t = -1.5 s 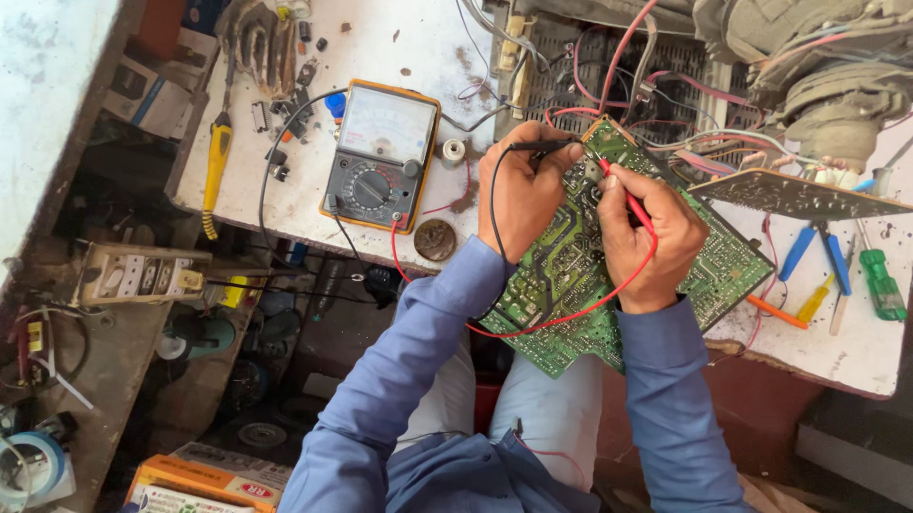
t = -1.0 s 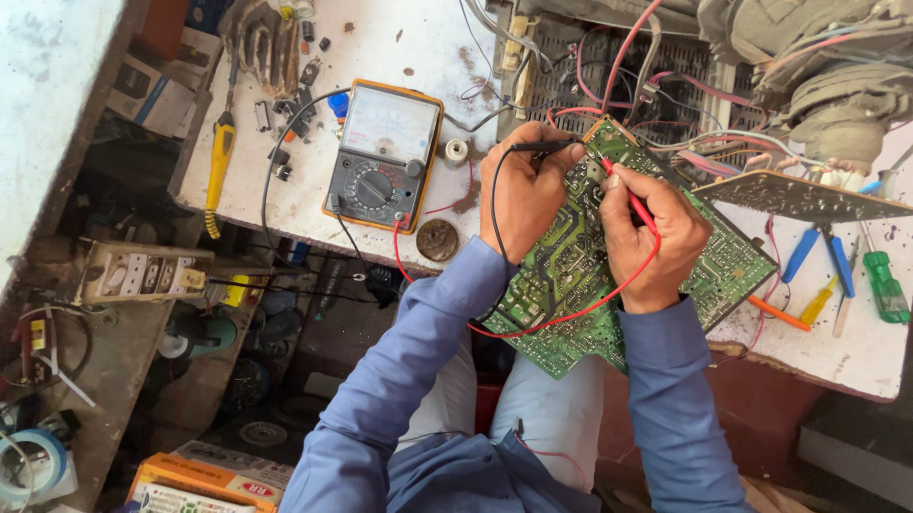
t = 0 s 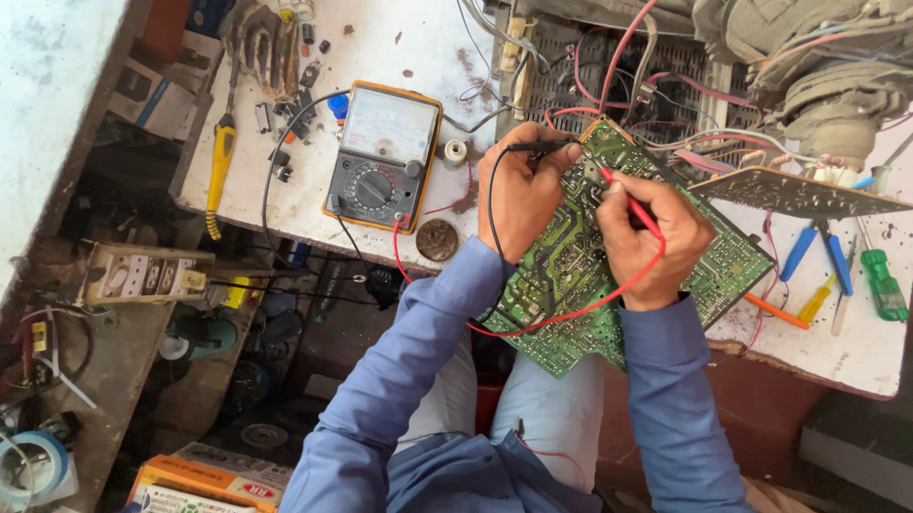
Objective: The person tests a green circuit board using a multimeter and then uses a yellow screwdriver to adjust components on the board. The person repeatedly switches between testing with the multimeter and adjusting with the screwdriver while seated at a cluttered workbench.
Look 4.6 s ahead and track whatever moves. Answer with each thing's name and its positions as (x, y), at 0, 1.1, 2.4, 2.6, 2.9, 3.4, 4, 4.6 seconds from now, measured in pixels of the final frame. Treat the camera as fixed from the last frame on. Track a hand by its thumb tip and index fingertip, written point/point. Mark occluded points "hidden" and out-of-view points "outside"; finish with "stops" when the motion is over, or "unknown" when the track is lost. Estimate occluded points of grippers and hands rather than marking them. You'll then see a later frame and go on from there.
red multimeter probe: (633, 204) (636, 208) (651, 219) (653, 213) (650, 212) (637, 191) stops
black multimeter probe: (536, 145) (535, 146) (502, 183) (507, 209) (515, 207) (545, 167) stops
left hand: (573, 146)/(567, 144) (575, 148)/(567, 150) (538, 177)/(535, 167) (534, 205)/(532, 194) (546, 184)/(543, 172) (571, 157)/(566, 148) (565, 151)/(558, 149) (566, 152)/(557, 150)
right hand: (616, 184)/(625, 173) (619, 188)/(627, 184) (635, 204)/(638, 198) (637, 196)/(644, 174) (633, 197)/(634, 186) (616, 172)/(624, 163) stops

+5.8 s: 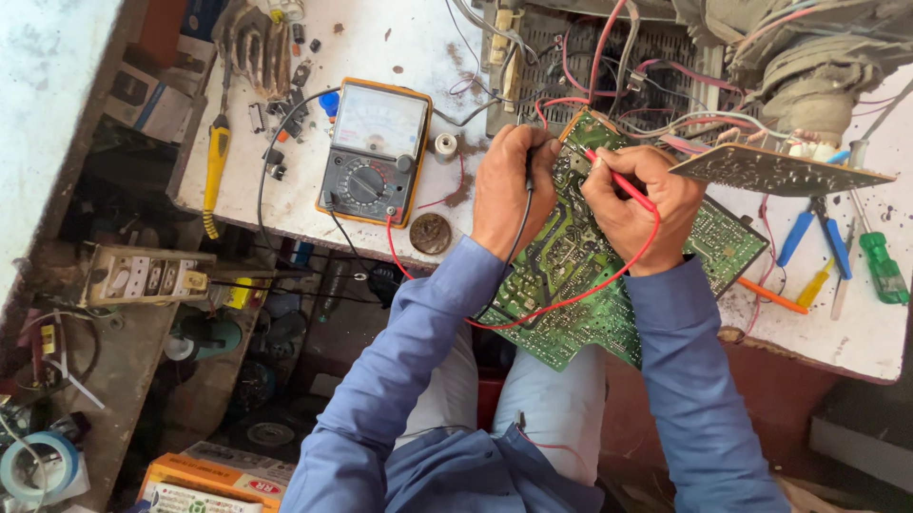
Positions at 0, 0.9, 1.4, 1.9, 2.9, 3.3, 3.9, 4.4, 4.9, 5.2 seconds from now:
green circuit board: (603, 248) (603, 248) (603, 248) (603, 248) (603, 248) (603, 248) (603, 248) (603, 248) (595, 257) (575, 264)
red multimeter probe: (621, 180) (638, 241) (443, 414) hidden hidden hidden hidden hidden hidden hidden
black multimeter probe: (529, 165) (510, 179) (392, 420) hidden hidden hidden hidden hidden hidden hidden
small yellow screwdriver: (815, 284) (815, 284) (815, 284) (815, 284) (840, 295) (737, 382) (671, 416) (802, 288) (790, 293) (702, 282)
left hand: (551, 145)/(545, 144) (526, 155)/(525, 134) (421, 421)/(447, 375) (274, 360)/(292, 341) (474, 399)/(471, 384) (632, 410)/(641, 367) (606, 374)/(605, 380) (429, 302)/(433, 332) (463, 305)/(477, 291) (454, 296)/(455, 286)
right hand: (600, 162)/(609, 155) (618, 221)/(632, 204) (421, 406)/(433, 377) (650, 391)/(659, 392) (845, 318)/(863, 328) (755, 422)/(756, 412) (640, 421)/(651, 399) (776, 269)/(769, 251) (773, 262)/(772, 256) (694, 272)/(695, 249)

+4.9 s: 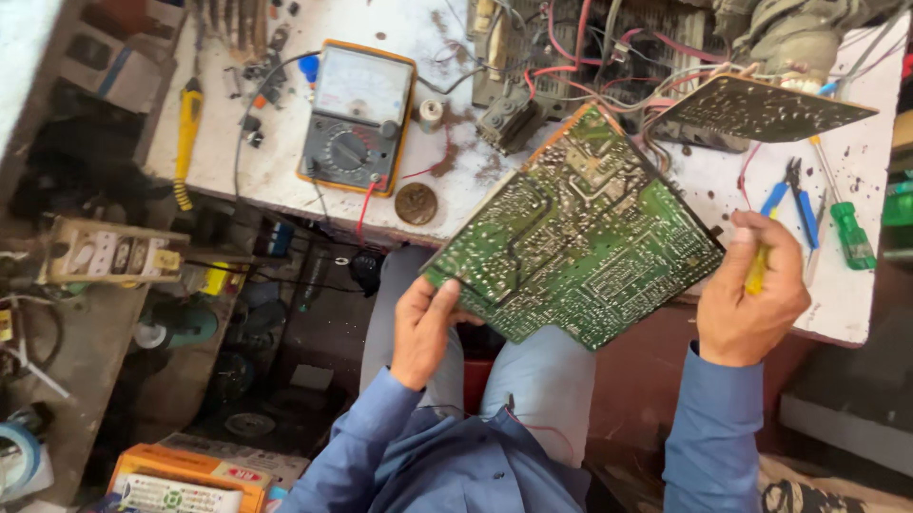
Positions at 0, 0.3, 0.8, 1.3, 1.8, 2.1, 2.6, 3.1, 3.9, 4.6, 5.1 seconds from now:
green circuit board: (578, 232) (559, 238) (568, 246) (573, 239) (574, 233) (574, 231) (577, 229) (581, 228) stops
small yellow screwdriver: (758, 265) (678, 254) (620, 199) (603, 202) (598, 210) (598, 210) (593, 208) stops
left hand: (450, 279)/(464, 266) (441, 270)/(442, 260) (537, 216)/(501, 148) (563, 225)/(538, 137) (558, 218)/(543, 133) stops
right hand: (743, 231)/(742, 226) (672, 238)/(673, 216) (598, 176)/(615, 183) (586, 169)/(604, 170) (586, 160)/(601, 179) (586, 157)/(602, 181) (582, 157)/(598, 178) (583, 161)/(601, 180) stops

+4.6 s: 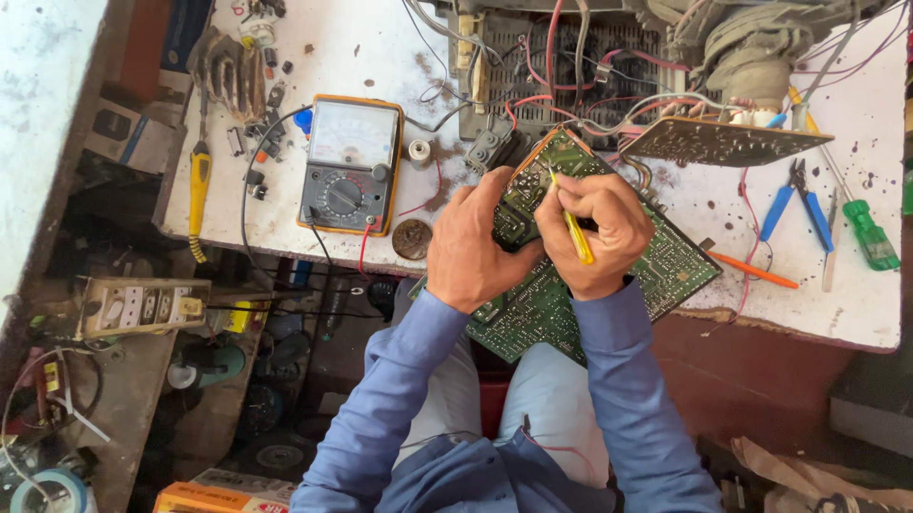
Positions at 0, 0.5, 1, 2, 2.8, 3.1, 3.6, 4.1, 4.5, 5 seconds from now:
small yellow screwdriver: (572, 222) (571, 224) (571, 224) (591, 220) (586, 214) (684, 267) (753, 360) (638, 281) (571, 213) (570, 214)
left hand: (537, 237)/(507, 165) (536, 240)/(506, 169) (536, 239)/(507, 168) (546, 241)/(505, 169) (545, 241)/(503, 168) (553, 244)/(494, 164) (371, 299)/(335, 288) (368, 308)/(343, 292) (529, 210)/(517, 136) (521, 209)/(515, 137)
right hand: (549, 184)/(570, 201) (550, 186)/(572, 206) (551, 189)/(572, 207) (566, 183)/(588, 200) (561, 176)/(581, 196) (657, 231)/(684, 227) (724, 322)/(747, 318) (609, 257)/(619, 253) (548, 180)/(564, 192) (542, 178)/(561, 189)

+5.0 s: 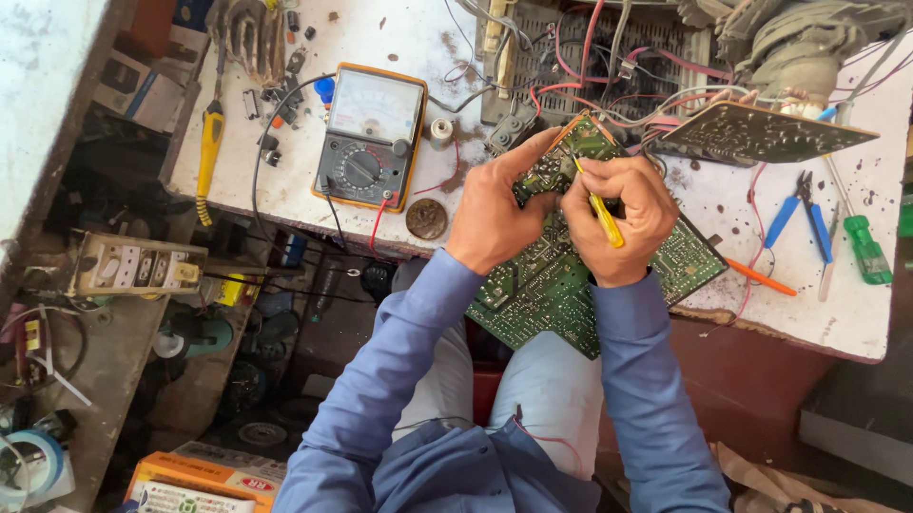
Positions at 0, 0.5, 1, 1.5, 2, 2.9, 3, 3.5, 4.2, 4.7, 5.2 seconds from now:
small yellow screwdriver: (601, 209) (595, 207) (593, 206) (593, 204) (592, 204) (596, 212) (594, 206) (596, 208) (802, 335) (759, 288) (662, 277)
orange toothbrush: (755, 275) (755, 275) (755, 275) (755, 275) (755, 275) (755, 275) (755, 275) (755, 275) (750, 271) (747, 267) (622, 220)
left hand: (549, 201)/(552, 128) (547, 200)/(551, 131) (546, 198)/(551, 129) (544, 196)/(548, 127) (545, 197)/(550, 127) (544, 199)/(549, 130) (545, 196)/(549, 129) (545, 197)/(547, 129) (564, 201)/(553, 135) (562, 200)/(533, 141) (563, 202)/(527, 151)
right hand: (575, 171)/(595, 184) (574, 174)/(591, 185) (575, 173)/(592, 187) (573, 170)/(591, 181) (574, 168)/(590, 179) (574, 172)/(593, 191) (575, 167)/(591, 180) (576, 168)/(593, 183) (796, 281)/(765, 265) (748, 268)/(756, 264) (630, 240)/(637, 223)

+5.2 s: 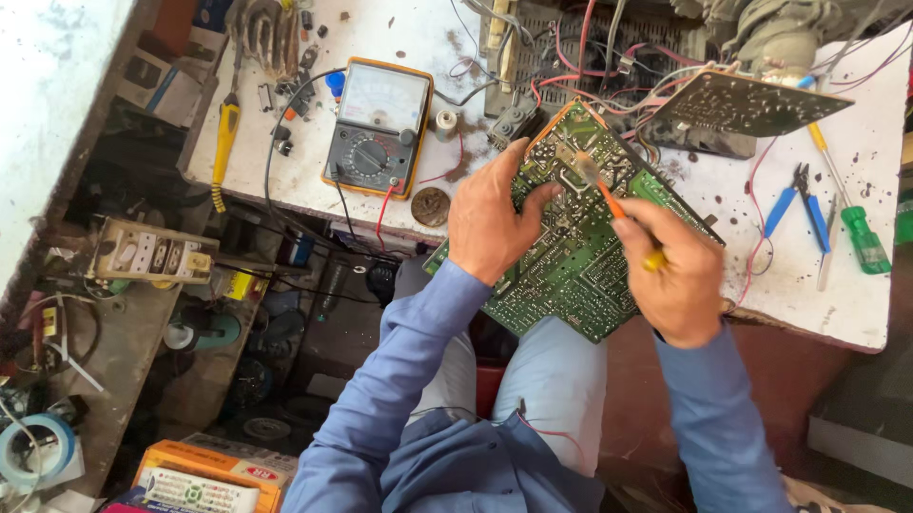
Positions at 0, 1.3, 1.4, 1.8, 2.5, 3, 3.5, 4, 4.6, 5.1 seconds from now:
red multimeter probe: hidden hidden hidden hidden hidden hidden hidden hidden (414, 371) (553, 403)
black multimeter probe: hidden hidden hidden hidden hidden hidden hidden hidden (408, 365) (474, 396)
small yellow screwdriver: (653, 259) (600, 228) (639, 203) (631, 209) (813, 268) (803, 260) (768, 382) (596, 414) (450, 380) (550, 476)
orange toothbrush: (613, 204) (573, 171) (610, 142) (609, 157) (799, 230) (776, 231) (782, 260) stops
left hand: (556, 188)/(521, 139) (556, 183)/(523, 139) (556, 183)/(524, 140) (558, 181)/(529, 139) (552, 195)/(510, 148) (460, 251)/(444, 226) (393, 282)/(373, 243) (391, 283)/(384, 279) (397, 366)/(404, 355) (401, 362)/(395, 349)
right hand: (621, 224)/(628, 207) (588, 175)/(604, 193) (599, 165)/(615, 191) (615, 168)/(632, 197) (796, 263)/(801, 252) (794, 265)/(797, 253) (752, 335)/(715, 355) (570, 389)/(556, 399) (434, 375)/(435, 366) (539, 404)/(539, 390)

